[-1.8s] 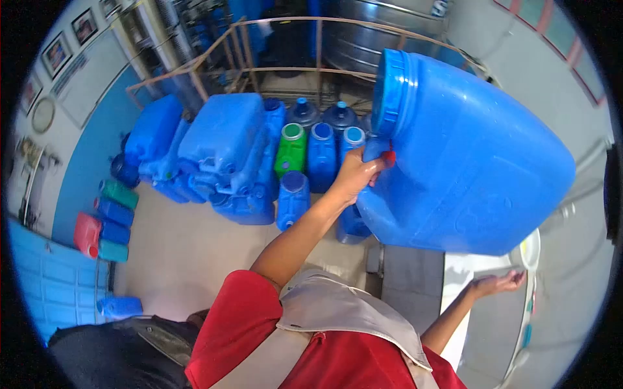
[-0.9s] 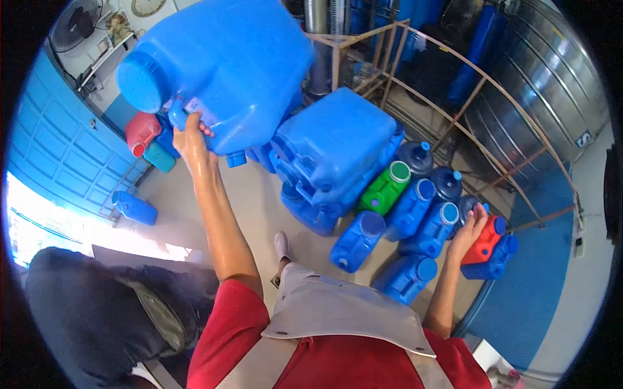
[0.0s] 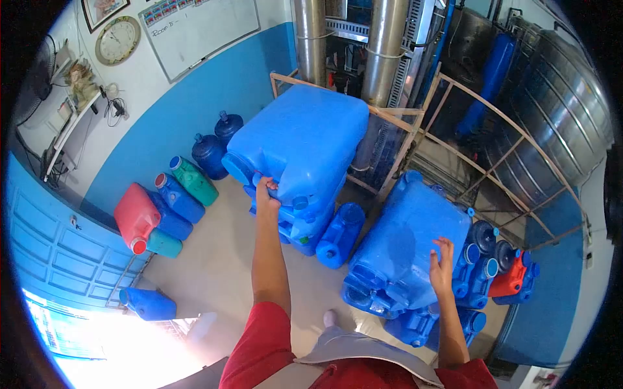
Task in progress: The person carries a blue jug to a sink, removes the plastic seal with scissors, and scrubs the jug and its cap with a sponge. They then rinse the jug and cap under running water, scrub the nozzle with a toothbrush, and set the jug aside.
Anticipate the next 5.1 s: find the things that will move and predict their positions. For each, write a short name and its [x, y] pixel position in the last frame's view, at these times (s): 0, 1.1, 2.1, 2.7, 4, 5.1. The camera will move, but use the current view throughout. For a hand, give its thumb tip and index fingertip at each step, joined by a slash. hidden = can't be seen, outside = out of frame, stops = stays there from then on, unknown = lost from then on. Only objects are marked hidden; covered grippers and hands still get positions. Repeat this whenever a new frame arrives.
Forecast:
blue jug with light blue lid: [297, 141] [325, 149] [325, 149] hidden hidden hidden
blue wide-mouth jug: [411, 326] [411, 326] [436, 323] hidden hidden hidden
large dark blue lid: [435, 303] [435, 303] [464, 305] hidden hidden hidden
left hand: [271, 177]/[265, 183] [421, 216]/[413, 197] [455, 327]/[452, 327] unknown
right hand: [435, 252]/[436, 242] [491, 298]/[494, 291] [477, 367]/[476, 365] unknown

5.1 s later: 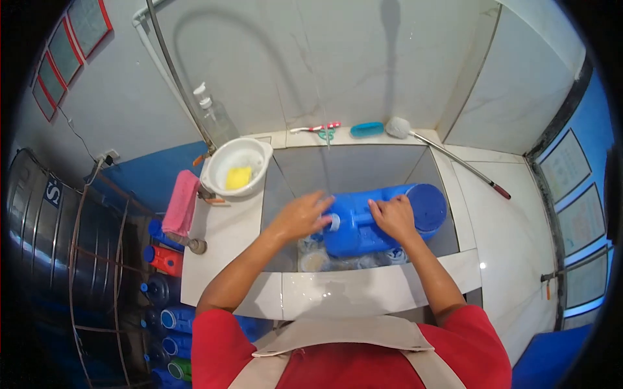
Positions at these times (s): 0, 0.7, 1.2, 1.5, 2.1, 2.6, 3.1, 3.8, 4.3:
blue wide-mouth jug: [370, 222] [377, 234] [379, 234] [377, 236] [383, 221] stops
large dark blue lid: [425, 206] [432, 231] [432, 232] [428, 232] [451, 229] stops
small blue cap: [332, 222] [341, 239] [342, 241] [333, 242] [302, 174] [331, 164] [311, 173] [301, 184] [306, 191]
green-handled scissors: [325, 134] [325, 134] [325, 134] [325, 134] [325, 134] [323, 133] [316, 158] [328, 209] [350, 193]
left hand: [330, 215]/[330, 200] [339, 256]/[338, 239] [349, 247]/[331, 239] [333, 252]/[326, 246] [315, 177]/[310, 172] [335, 158]/[333, 165] [317, 176]/[312, 174] [310, 189]/[308, 185] [316, 196]/[312, 193]
right hand: [373, 202]/[382, 211] [382, 227]/[390, 235] [381, 228]/[390, 236] [376, 230]/[385, 238] [390, 180]/[390, 181] [329, 132]/[329, 130] [320, 156]/[327, 160] [332, 194]/[331, 222] [344, 192]/[346, 203]

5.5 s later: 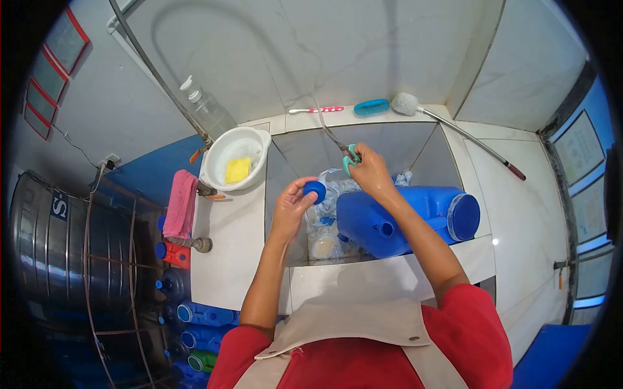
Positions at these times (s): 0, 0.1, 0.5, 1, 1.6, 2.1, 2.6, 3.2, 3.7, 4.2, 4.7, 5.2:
blue wide-mouth jug: [394, 222] [394, 222] [394, 222] [354, 226] [358, 227] [331, 234] [346, 231] [339, 226] [362, 227] [343, 226] [361, 226] [352, 238]
large dark blue lid: [464, 217] [464, 217] [464, 217] [432, 220] [395, 227] [357, 236] [358, 233] [353, 234] [360, 234] [352, 235] [356, 234] [346, 246]
small blue cap: [314, 192] [306, 189] [288, 197] [263, 213] [243, 227] stops
green-handled scissors: [346, 152] [351, 149] [390, 173] [325, 185] [450, 188] [351, 204] [379, 154] [363, 213] [354, 160] [355, 206] [361, 171] [333, 200]
left hand: [320, 195]/[315, 177] [309, 189]/[308, 176] [284, 191]/[287, 187] [253, 213]/[244, 206] [332, 236]/[333, 218] [352, 244]/[338, 222] [364, 228]/[343, 216] [350, 231]/[333, 220] [371, 222]/[363, 198] [350, 228]/[333, 233] [355, 220]/[342, 201] [340, 236]/[331, 228]
right hand: [348, 158]/[355, 151] [352, 157]/[362, 151] [381, 170]/[383, 174] [316, 183]/[320, 187] [443, 191]/[436, 193] [343, 205]/[347, 197] [383, 146]/[363, 154] [356, 212]/[359, 203] [353, 153]/[340, 156] [347, 206]/[351, 204] [361, 163]/[347, 166] [332, 204]/[330, 205]

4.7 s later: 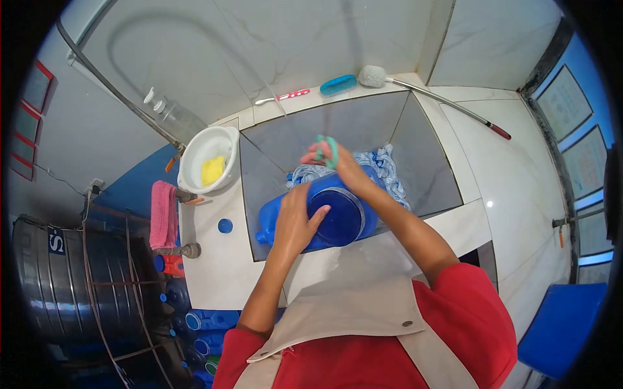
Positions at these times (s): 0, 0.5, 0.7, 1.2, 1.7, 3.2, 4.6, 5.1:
large dark blue lid: [337, 216] [329, 231] [274, 218] [277, 192] [277, 190] [274, 187] [277, 187] [285, 189]
green-handled scissors: [327, 151] [302, 187] [285, 182] [311, 224] [301, 232] [301, 234] [320, 218] [306, 225]
blue and white plastic seal strip: hidden hidden [264, 201] [273, 188] [275, 187] [272, 184] [277, 184] [279, 184]
left hand: [328, 202]/[312, 185] [317, 222]/[308, 215] [276, 220]/[266, 210] [284, 198]/[272, 196] [285, 195]/[272, 195] [282, 191]/[269, 199] [278, 204]/[272, 199] [285, 207]/[277, 206]
right hand: [325, 143]/[312, 149] [298, 190]/[300, 192] [285, 170]/[282, 185] [328, 205]/[327, 245] [319, 209]/[320, 250] [316, 212]/[319, 251] [339, 192]/[336, 236] [313, 219]/[323, 240]

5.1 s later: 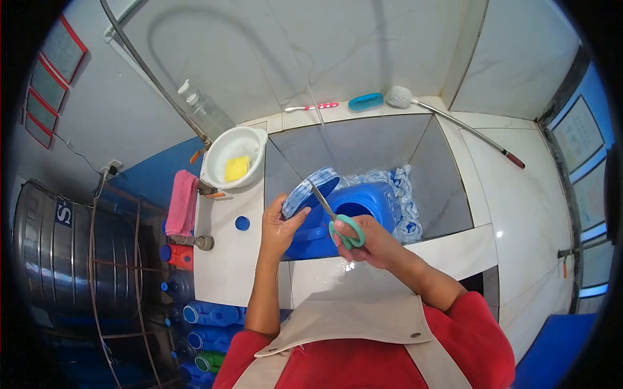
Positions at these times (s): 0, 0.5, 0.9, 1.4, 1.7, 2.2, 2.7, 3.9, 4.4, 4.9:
large dark blue lid: [311, 193] [308, 199] [304, 202] [300, 201] [301, 202] [298, 206] [297, 192] [264, 197] [255, 190] [302, 166]
green-handled scissors: [337, 221] [339, 178] [321, 183] [319, 183] [319, 185] [309, 189] [359, 123] [314, 118] stops
yellow sponge: [237, 168] [237, 168] [237, 168] [237, 168] [237, 168] [237, 168] [237, 168] [237, 168] [246, 161] [300, 134]
blue and white plastic seal strip: [307, 187] [307, 197] [304, 201] [300, 199] [300, 200] [296, 207] [341, 159] hidden hidden hidden
left hand: [310, 209]/[302, 207] [310, 213]/[304, 208] [309, 214]/[304, 204] [306, 214]/[301, 204] [306, 214]/[303, 200] [305, 214]/[301, 202] [287, 215]/[279, 202] [264, 198]/[262, 195] [266, 198]/[256, 182] [318, 184]/[312, 161]
right hand: [338, 221]/[343, 242] [331, 190]/[343, 171] [329, 194]/[332, 176] [326, 194]/[327, 177] [327, 196]/[328, 179] [326, 193]/[321, 180] [365, 134]/[371, 125] [266, 141]/[267, 141] [243, 169]/[244, 158] [302, 147]/[299, 137]

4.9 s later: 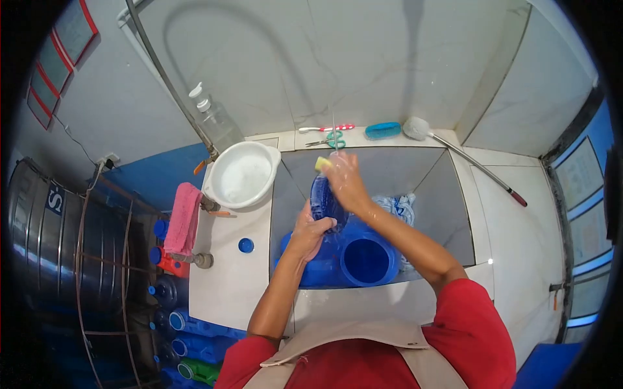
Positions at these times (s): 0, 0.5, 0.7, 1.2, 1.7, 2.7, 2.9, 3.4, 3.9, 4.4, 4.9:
blue wide-mouth jug: [341, 255] [341, 255] [341, 255] [341, 255] [341, 255] [341, 255] [341, 255] [354, 229] [369, 221] [349, 222] [333, 223]
large dark blue lid: [326, 202] [335, 208] [319, 188] [337, 220] [309, 192] [253, 239] [242, 248] stops
yellow sponge: [323, 163] [307, 183] [306, 216] [323, 174] [317, 189] [257, 176] [285, 167] [354, 145] [350, 170] [346, 194] [310, 234]
left hand: [340, 222]/[333, 194] [309, 208]/[327, 190] [293, 190]/[324, 187] [308, 195]/[334, 192] [297, 184]/[320, 181] [273, 248]/[246, 227] [268, 254]/[244, 235] [339, 233]/[333, 223] [371, 219]/[362, 213] [326, 216]/[319, 210] [299, 215]/[293, 229]
right hand: [325, 179]/[322, 167] [314, 193]/[313, 184] [310, 217]/[310, 202] [320, 179]/[324, 162] [319, 193]/[326, 192] [259, 177]/[260, 175] [251, 183]/[251, 175] [348, 146]/[350, 146] [370, 200]/[372, 191] [355, 191]/[355, 179] [316, 240]/[312, 233]

